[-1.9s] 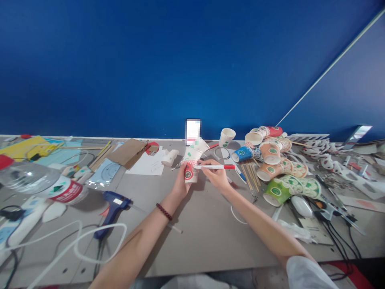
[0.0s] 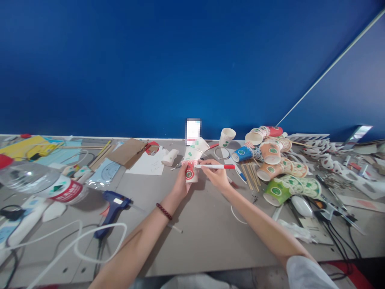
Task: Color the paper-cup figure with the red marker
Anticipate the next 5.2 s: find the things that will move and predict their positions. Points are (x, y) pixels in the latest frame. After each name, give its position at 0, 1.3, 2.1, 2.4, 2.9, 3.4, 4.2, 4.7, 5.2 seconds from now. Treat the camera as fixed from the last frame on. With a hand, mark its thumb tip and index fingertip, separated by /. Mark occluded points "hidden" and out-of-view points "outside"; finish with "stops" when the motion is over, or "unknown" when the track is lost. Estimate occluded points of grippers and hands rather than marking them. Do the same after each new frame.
red marker with white barrel: (215, 166) (215, 166) (215, 167) (214, 167) (215, 167) (215, 167) (211, 171) stops
right hand: (202, 166)/(201, 166) (202, 165)/(202, 165) (202, 168)/(202, 168) (202, 168)/(202, 169) (202, 169)/(202, 169) (203, 170)/(202, 171) (198, 172)/(198, 173) stops

